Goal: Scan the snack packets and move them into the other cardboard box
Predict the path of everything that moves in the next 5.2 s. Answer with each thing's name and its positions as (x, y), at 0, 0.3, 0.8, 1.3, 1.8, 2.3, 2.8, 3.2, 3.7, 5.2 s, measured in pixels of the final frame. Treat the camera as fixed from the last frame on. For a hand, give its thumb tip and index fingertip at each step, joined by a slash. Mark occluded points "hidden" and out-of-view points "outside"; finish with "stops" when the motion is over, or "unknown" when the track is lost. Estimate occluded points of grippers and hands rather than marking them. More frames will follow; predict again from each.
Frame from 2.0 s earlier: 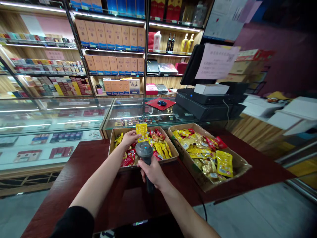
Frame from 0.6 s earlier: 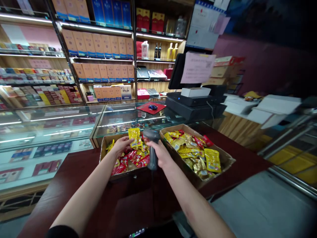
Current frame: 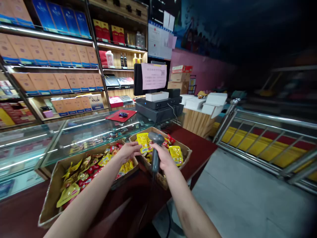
gray handheld barcode scanner: (156, 148) (176, 144) (138, 149) (123, 158) (110, 166) (109, 164) (108, 164) (102, 172) (92, 194) (110, 153)
yellow snack packet: (144, 142) (162, 145) (169, 170) stops
red snack packet: hidden hidden hidden hidden (99, 175) (93, 162) (91, 162) (91, 152) (91, 153) (98, 156)
left hand: (143, 146)/(143, 145) (160, 144)/(159, 142) (112, 150)/(112, 148) (99, 182)/(105, 172) (100, 181)/(100, 174) (91, 161)/(93, 165) (94, 165)/(95, 165) (95, 154)/(95, 153) (94, 155)/(95, 154) (98, 157)/(98, 155)
right hand: (151, 145)/(151, 143) (171, 141)/(171, 139) (131, 148)/(131, 145) unknown

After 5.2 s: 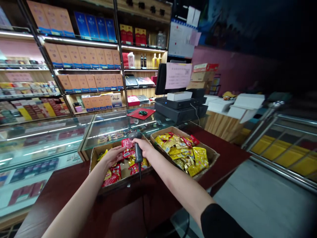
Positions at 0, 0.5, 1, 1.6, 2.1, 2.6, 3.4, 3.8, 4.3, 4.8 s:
gray handheld barcode scanner: (138, 146) (175, 135) (175, 133) (134, 154) (138, 154) (139, 152) (137, 152) (132, 158) (128, 169) (128, 169)
red snack packet: (128, 147) (166, 134) (168, 136) (171, 139) stops
red snack packet: hidden hidden hidden hidden (133, 164) (125, 154) (121, 144) stops
left hand: (127, 148)/(126, 147) (165, 133)/(165, 132) (155, 134)/(155, 133) (125, 156)/(124, 157) (137, 170)/(134, 169) (123, 158)/(121, 157) (121, 147)/(122, 147) stops
right hand: (131, 141)/(133, 142) (170, 128)/(171, 129) (172, 127)/(170, 128) (129, 151)/(126, 150) (134, 152)/(132, 153) (136, 148)/(133, 148) (132, 149)/(129, 146) (123, 159)/(126, 158) (120, 170)/(123, 172) (121, 170)/(123, 174)

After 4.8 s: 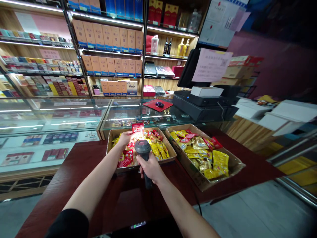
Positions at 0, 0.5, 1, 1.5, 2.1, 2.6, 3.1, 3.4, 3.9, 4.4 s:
gray handheld barcode scanner: (144, 157) (147, 154) (155, 141) (209, 144) (216, 144) (158, 142) (150, 143) (153, 142) stops
red snack packet: (138, 130) (138, 131) (144, 137) (193, 138) (209, 153) (225, 167) stops
left hand: (139, 133)/(138, 132) (139, 133)/(139, 133) (145, 139)/(145, 139) (195, 143)/(195, 141) (184, 140)/(182, 137) (140, 139)/(140, 137) (141, 150)/(142, 146) (143, 149)/(141, 145) (136, 139)/(138, 138) (139, 133)/(136, 126)
right hand: (137, 156)/(139, 160) (140, 152)/(141, 153) (150, 135)/(152, 136) (204, 136)/(205, 138) (212, 137)/(211, 135) (152, 137)/(152, 136) (145, 140)/(145, 141) (148, 139)/(147, 139) (150, 138)/(149, 138) (150, 137)/(146, 136)

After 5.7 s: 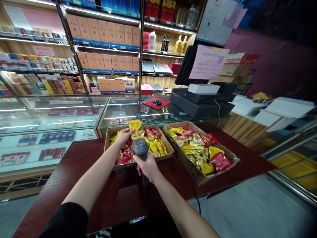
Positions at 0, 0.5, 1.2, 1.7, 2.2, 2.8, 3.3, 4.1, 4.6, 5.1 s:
gray handheld barcode scanner: (142, 156) (142, 156) (142, 157) (150, 146) (202, 129) (182, 134) (156, 145) (148, 143) (153, 143) (144, 153)
yellow snack packet: (135, 128) (136, 129) (137, 129) (137, 129) (183, 124) (198, 133) stops
yellow snack packet: hidden hidden hidden hidden hidden hidden hidden (136, 142) (137, 135) (136, 132)
left hand: (136, 129)/(136, 128) (137, 129)/(137, 129) (137, 131)/(138, 129) (139, 131)/(139, 129) (186, 125)/(186, 123) (151, 132)/(149, 129) (146, 140)/(143, 137) (137, 148)/(138, 142) (141, 137)/(136, 136) (137, 134)/(135, 133)
right hand: (134, 156)/(137, 158) (134, 158)/(137, 160) (135, 158)/(138, 161) (142, 146)/(143, 145) (196, 121)/(195, 123) (176, 127)/(176, 128) (150, 140)/(151, 141) (141, 138)/(142, 139) (145, 138)/(146, 139) (137, 151)/(138, 155)

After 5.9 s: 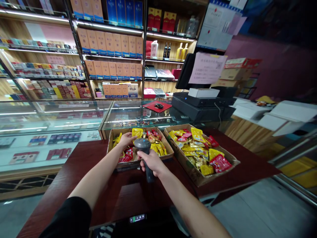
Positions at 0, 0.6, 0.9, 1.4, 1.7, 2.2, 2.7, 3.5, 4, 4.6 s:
gray handheld barcode scanner: (145, 154) (145, 153) (146, 151) (160, 139) (190, 131) (201, 130) (151, 136) (139, 137) (157, 139) (150, 141)
yellow snack packet: (137, 134) (137, 134) (137, 134) (144, 135) (170, 126) (175, 135) (175, 135) hidden hidden hidden
small gold snack packet: hidden hidden hidden hidden hidden hidden hidden (124, 135) (142, 136) (136, 128)
left hand: (139, 136)/(136, 135) (139, 137)/(137, 135) (139, 136)/(136, 135) (146, 136)/(146, 134) (172, 126)/(173, 124) (172, 126)/(170, 125) (133, 130)/(132, 129) (123, 134)/(126, 130) (144, 140)/(142, 138) (139, 129)/(134, 130)
right hand: (137, 152)/(139, 157) (138, 151)/(140, 157) (139, 149)/(140, 152) (154, 132)/(155, 133) (184, 123)/(185, 123) (196, 124)/(197, 124) (145, 132)/(145, 132) (136, 133)/(135, 134) (151, 136)/(148, 133) (142, 136)/(144, 139)

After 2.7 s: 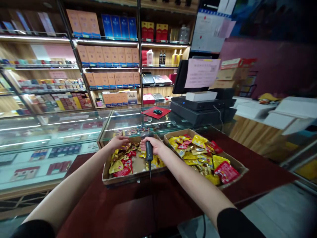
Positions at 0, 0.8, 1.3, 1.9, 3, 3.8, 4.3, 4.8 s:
gray handheld barcode scanner: (149, 146) (137, 148) (155, 149) (147, 151) (143, 161) (144, 161) (145, 160) (166, 147)
small gold snack packet: hidden (121, 146) (140, 146) (133, 138) (134, 136) (136, 138) (137, 138) (154, 143)
left hand: (130, 141)/(129, 139) (120, 145)/(123, 141) (142, 150)/(140, 148) (137, 138)/(132, 139) (138, 138)/(133, 137) (138, 138)/(134, 137) (138, 139)/(135, 138) (156, 139)/(154, 139)
right hand: (143, 142)/(142, 142) (133, 143)/(133, 144) (149, 146)/(146, 143) (139, 146)/(141, 150) (136, 164)/(137, 165) (138, 164)/(138, 165) (139, 161)/(139, 160) (160, 140)/(159, 139)

